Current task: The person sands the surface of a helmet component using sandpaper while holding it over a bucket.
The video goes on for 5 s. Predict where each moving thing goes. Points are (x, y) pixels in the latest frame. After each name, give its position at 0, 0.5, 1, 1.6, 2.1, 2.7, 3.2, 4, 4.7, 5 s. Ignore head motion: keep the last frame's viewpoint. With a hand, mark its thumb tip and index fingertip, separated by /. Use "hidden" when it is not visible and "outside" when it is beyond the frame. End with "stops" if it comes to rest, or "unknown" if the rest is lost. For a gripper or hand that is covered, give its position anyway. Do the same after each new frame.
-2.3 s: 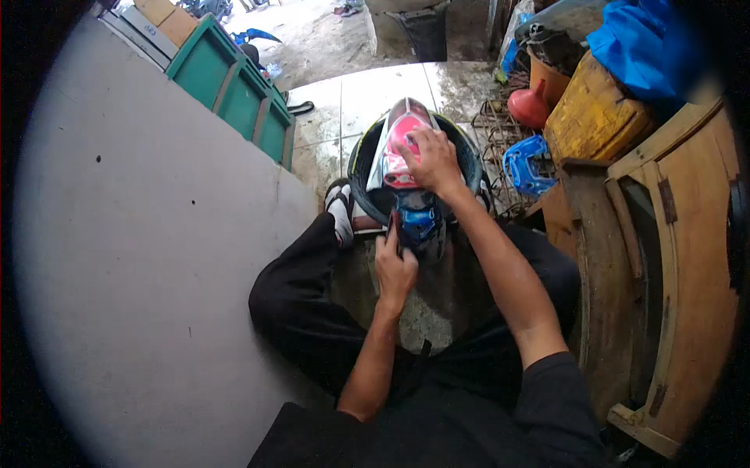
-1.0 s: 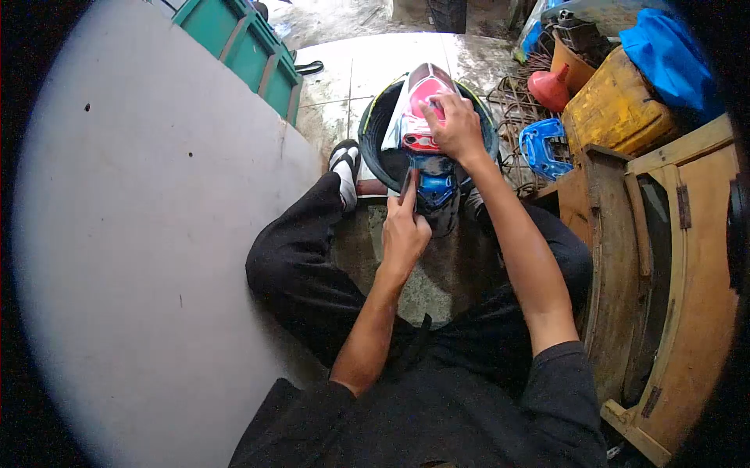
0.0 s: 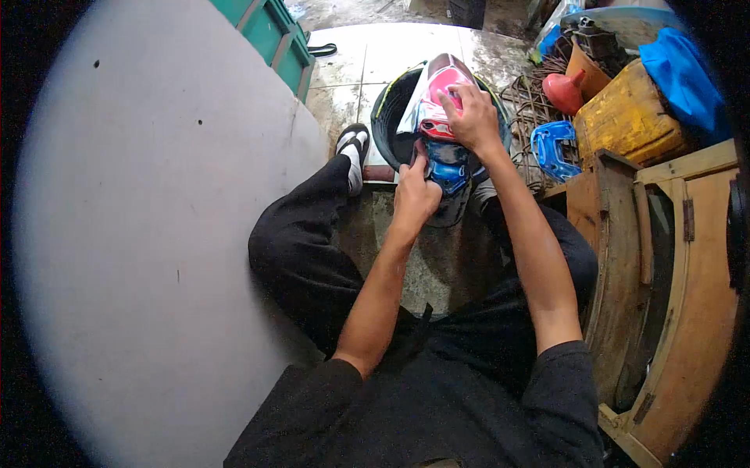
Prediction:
folded brown sandpaper: (418, 158) (419, 174) (418, 181) (416, 183) (412, 175) (411, 170) stops
left hand: (424, 188)/(418, 143) (418, 207)/(425, 159) (424, 206)/(418, 160) (431, 205)/(416, 166) (418, 178)/(415, 168) (414, 172)/(410, 167) (419, 168)/(413, 165) stops

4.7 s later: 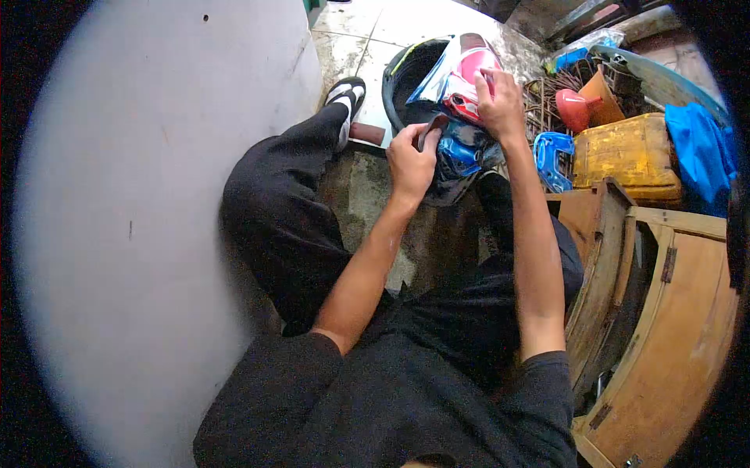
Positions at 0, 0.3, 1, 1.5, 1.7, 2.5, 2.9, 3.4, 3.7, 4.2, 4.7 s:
folded brown sandpaper: (431, 130) (429, 136) (430, 130) (427, 141) (428, 139) (425, 149) (425, 148) (430, 133) (429, 135) (427, 141) (425, 148)
left hand: (437, 132)/(428, 131) (434, 135)/(427, 131) (438, 128)/(429, 126) (431, 140)/(424, 136) (434, 136)/(425, 130) (430, 148)/(423, 144) (431, 149)/(426, 147) (436, 133)/(429, 130) (435, 136)/(429, 132) (437, 138)/(428, 133) (432, 147)/(427, 144)

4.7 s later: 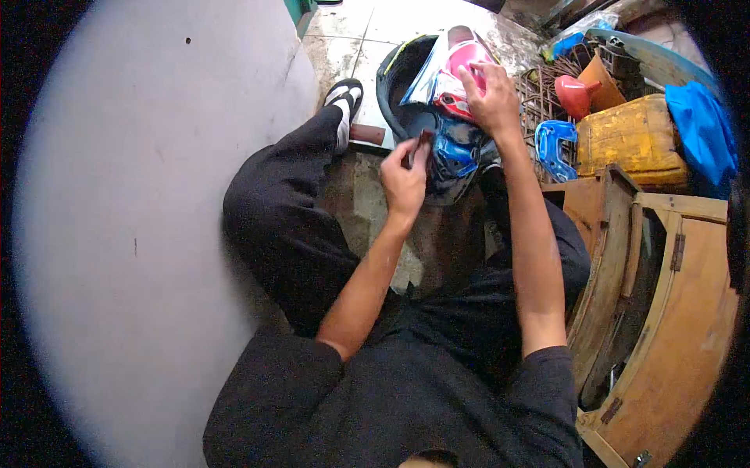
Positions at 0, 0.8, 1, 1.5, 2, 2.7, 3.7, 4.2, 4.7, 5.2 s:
folded brown sandpaper: (421, 146) (424, 130) (420, 146) (416, 148) (419, 145) (421, 148) (420, 143) stops

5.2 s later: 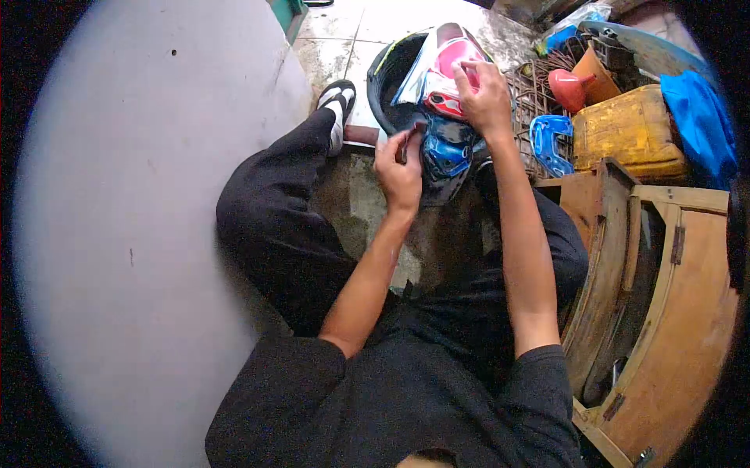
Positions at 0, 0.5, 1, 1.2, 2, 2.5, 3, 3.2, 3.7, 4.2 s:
left hand: (417, 137)/(409, 131) (415, 137)/(406, 135) (410, 141)/(409, 140) (417, 141)/(414, 142) (419, 140)/(410, 139) (418, 136)/(409, 136) (417, 146)/(409, 146) (418, 131)/(412, 132) (417, 145)/(411, 144) (416, 139)/(410, 138)

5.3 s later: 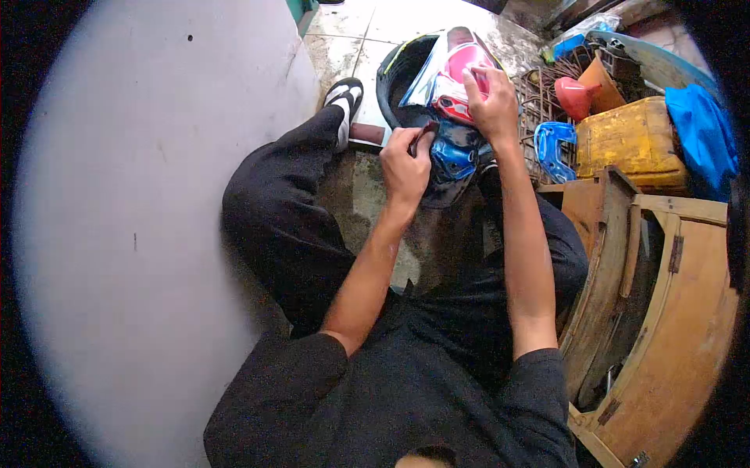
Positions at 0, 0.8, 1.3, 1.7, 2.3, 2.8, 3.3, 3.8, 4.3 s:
folded brown sandpaper: (423, 137) (421, 144) (420, 148) (421, 140) (419, 153) stops

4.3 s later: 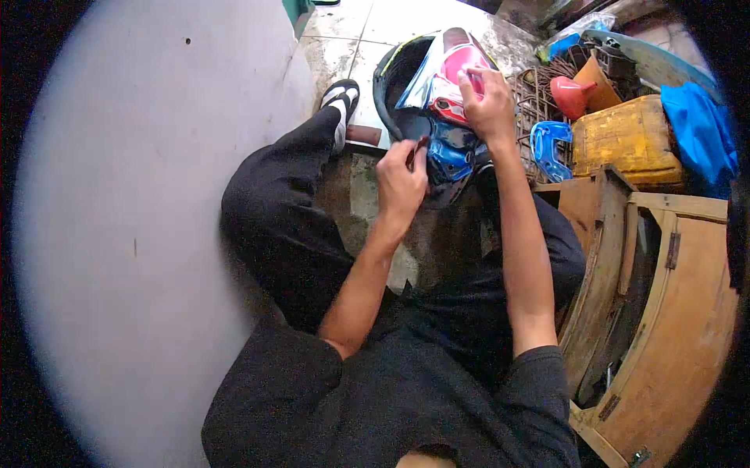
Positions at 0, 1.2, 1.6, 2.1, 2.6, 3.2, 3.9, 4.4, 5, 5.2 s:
folded brown sandpaper: (417, 152) (417, 150) (420, 141) (416, 156) (413, 155) (418, 147) (412, 164) (413, 166) (406, 152) (411, 159)
left hand: (424, 149)/(419, 144) (422, 149)/(418, 148) (426, 140)/(418, 137) (423, 152)/(417, 151) (417, 150)/(410, 150) (424, 142)/(418, 145) (416, 152)/(407, 147) (417, 152)/(415, 154) (408, 141)/(403, 138) (415, 159)/(406, 146)

